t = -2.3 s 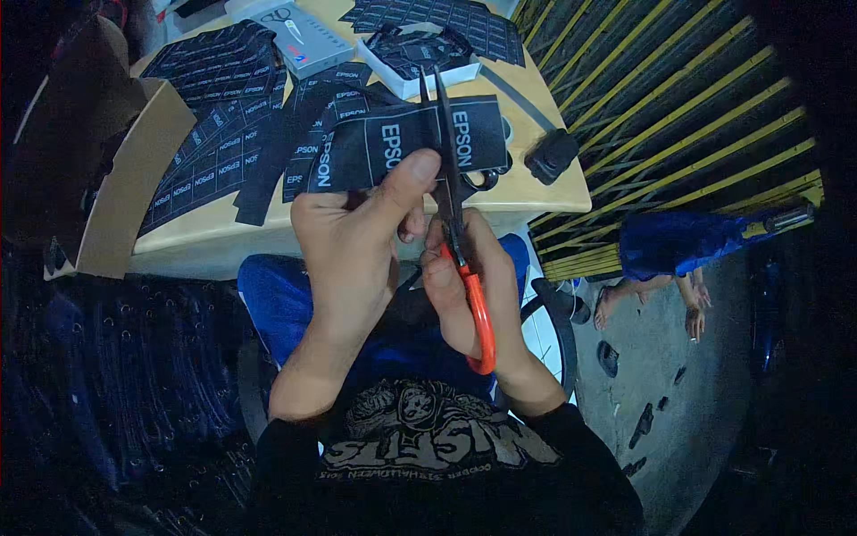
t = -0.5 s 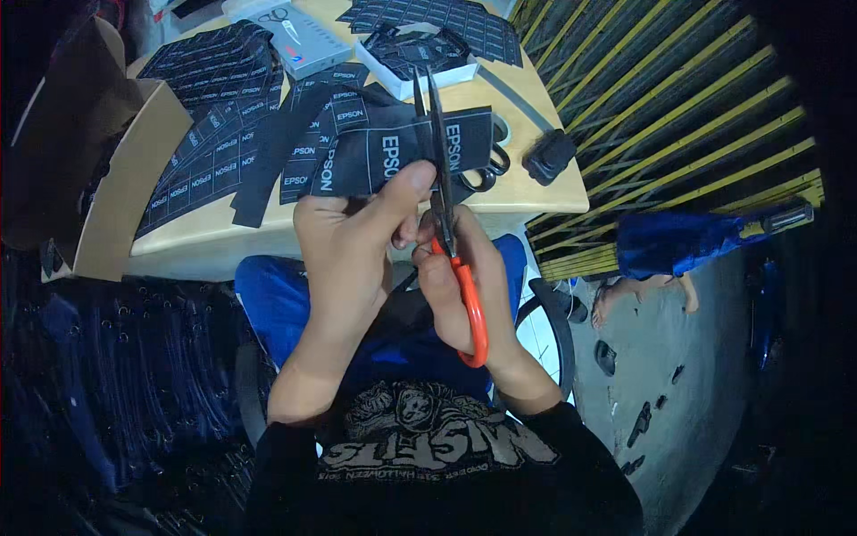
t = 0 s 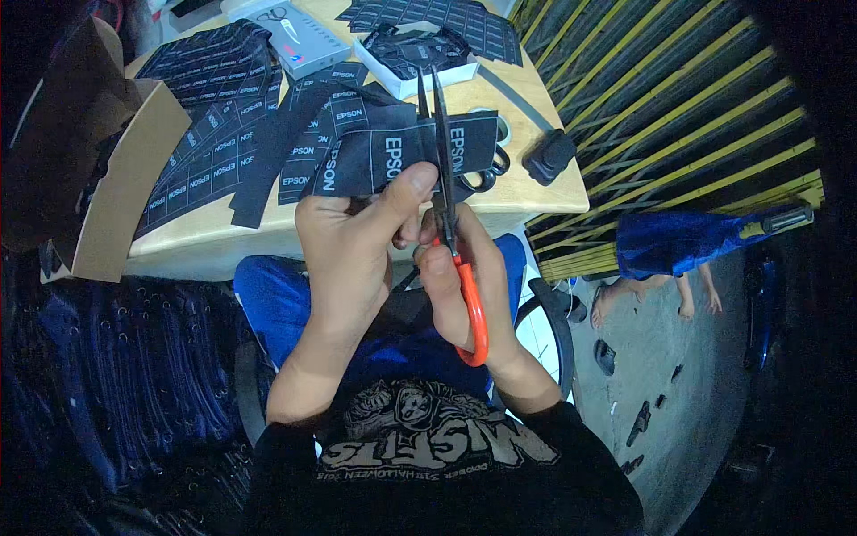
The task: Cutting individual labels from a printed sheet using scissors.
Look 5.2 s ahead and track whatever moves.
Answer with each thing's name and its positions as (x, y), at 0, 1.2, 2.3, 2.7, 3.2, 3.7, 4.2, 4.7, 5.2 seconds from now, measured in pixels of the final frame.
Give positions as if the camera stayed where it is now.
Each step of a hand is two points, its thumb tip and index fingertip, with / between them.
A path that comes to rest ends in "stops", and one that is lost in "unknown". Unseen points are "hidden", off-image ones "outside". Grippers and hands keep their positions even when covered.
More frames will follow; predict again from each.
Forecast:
orange-handled scissors: (453, 241) (433, 221) (425, 206) (462, 216) (502, 226) (511, 206) (513, 210) (518, 219) (509, 212)
black EPSON label strip: (375, 159) (361, 151) (334, 137) (307, 122) stops
single black EPSON label: (469, 142) (436, 134) hidden hidden (410, 119) (436, 206) (418, 206) (413, 205) (403, 201)
left hand: (426, 174)/(415, 171) (403, 159)/(398, 165) (367, 144)/(363, 161) (373, 151)/(350, 125) (384, 155)/(390, 131) (422, 228)/(441, 155) (421, 225)/(420, 227) (421, 221)/(418, 230) (414, 216)/(410, 229)
right hand: (407, 252)/(422, 229) (406, 216)/(408, 229) (404, 198)/(402, 221) (460, 211)/(439, 234) (491, 229)/(476, 244) (452, 216)/(480, 191) (444, 230)/(478, 200) (451, 222)/(479, 197) (443, 225)/(472, 198)

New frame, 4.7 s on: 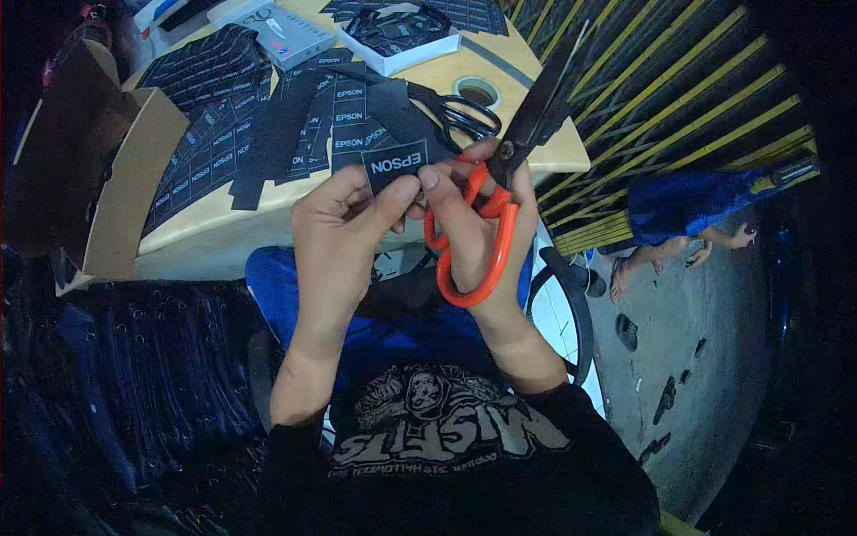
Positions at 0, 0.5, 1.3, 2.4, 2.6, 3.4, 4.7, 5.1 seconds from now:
orange-handled scissors: (503, 167) (495, 163) (453, 272) (458, 278) (457, 279) (456, 280) (447, 279) (443, 279)
single black EPSON label: (396, 165) (387, 162) (368, 162) (377, 173) (375, 174) (378, 173) (362, 164) (357, 163)
left hand: (407, 181)/(406, 191) (399, 176)/(396, 190) (397, 179)/(384, 173) (408, 188)/(382, 195) (394, 192)/(371, 201) (406, 193)/(389, 188) (393, 184)/(381, 176) (386, 180)/(375, 171)
right hand: (433, 176)/(462, 151) (428, 181)/(457, 155) (398, 331)/(417, 255) (400, 350)/(419, 256) (395, 350)/(419, 261) (398, 330)/(424, 265) (389, 308)/(418, 267) (384, 305)/(413, 263)

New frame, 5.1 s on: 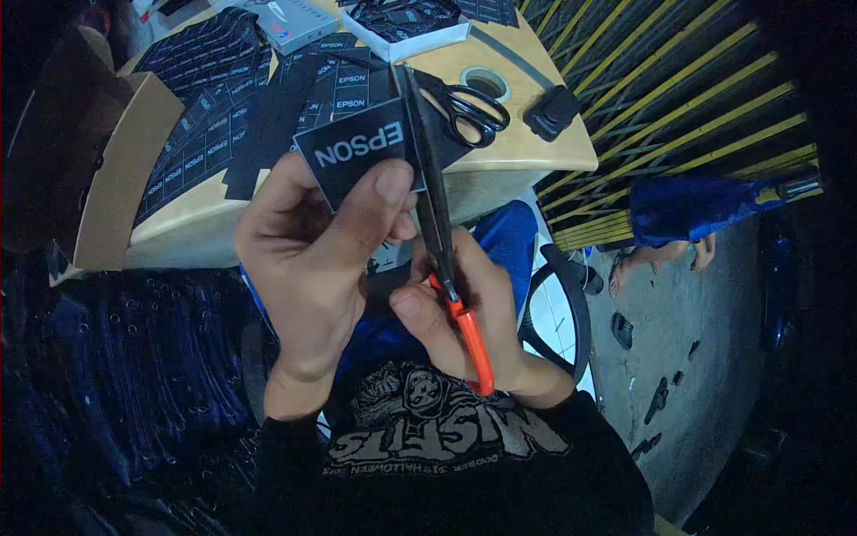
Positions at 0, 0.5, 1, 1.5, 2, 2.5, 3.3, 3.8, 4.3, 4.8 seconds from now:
single black EPSON label: (359, 153) (360, 149) (356, 156) (363, 170) (362, 177) (365, 177) (363, 175) (356, 177) stops
left hand: (390, 172)/(378, 162) (392, 166)/(381, 157) (370, 141)/(374, 138) (380, 155)/(369, 143) (382, 159)/(370, 152) (384, 161)/(377, 155) (380, 159)/(368, 155) (367, 164)/(367, 155) (364, 160)/(360, 152) (358, 166)/(358, 155)
right hand: (384, 305)/(415, 260) (381, 299)/(417, 263) (386, 320)/(416, 266) (385, 335)/(417, 269) (387, 333)/(414, 265) (388, 315)/(416, 265) (382, 303)/(416, 265) (381, 305)/(414, 267) (378, 301)/(409, 260) (374, 304)/(393, 235)

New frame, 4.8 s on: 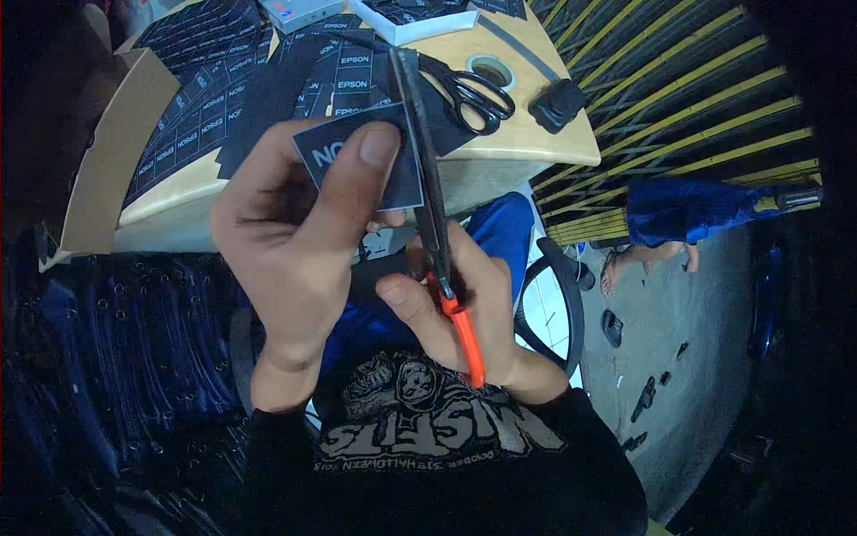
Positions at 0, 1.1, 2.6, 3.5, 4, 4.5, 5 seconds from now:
orange-handled scissors: (443, 279) (483, 250) (447, 280) (517, 96) (505, 115) (514, 126) (511, 121)
black EPSON label strip: (277, 90) (277, 90) (292, 55) (364, 193) (363, 151) (351, 129) (364, 123)
single black EPSON label: (359, 157) (338, 98) hidden hidden hidden hidden hidden
left hand: (369, 143)/(368, 132) (340, 77)/(349, 80) (299, 75)/(288, 67) (334, 168)/(390, 183) (375, 144)/(386, 130) (373, 132)/(365, 113) (383, 138)/(374, 117)
right hand: (375, 293)/(396, 220) (456, 264)/(462, 253) (424, 291)/(435, 279) (432, 108)/(464, 82) (443, 112)/(466, 99) (453, 124)/(478, 109) (445, 129)/(470, 109)

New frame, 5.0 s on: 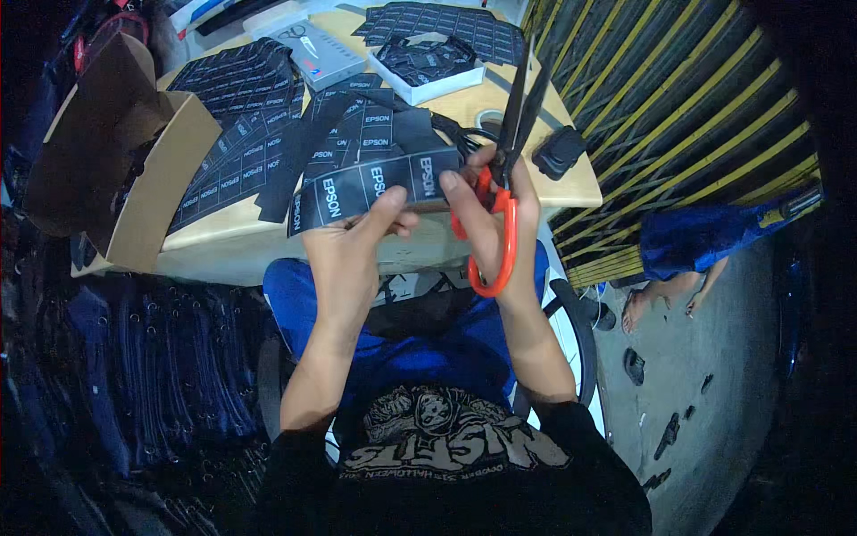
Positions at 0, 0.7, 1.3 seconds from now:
orange-handled scissors: (503, 174) (464, 292) (465, 291)
left hand: (396, 194)/(389, 176) (408, 192)/(404, 188) (415, 201)/(408, 198)
right hand: (448, 185)/(468, 166) (413, 331)/(434, 278) (412, 320)/(436, 275)

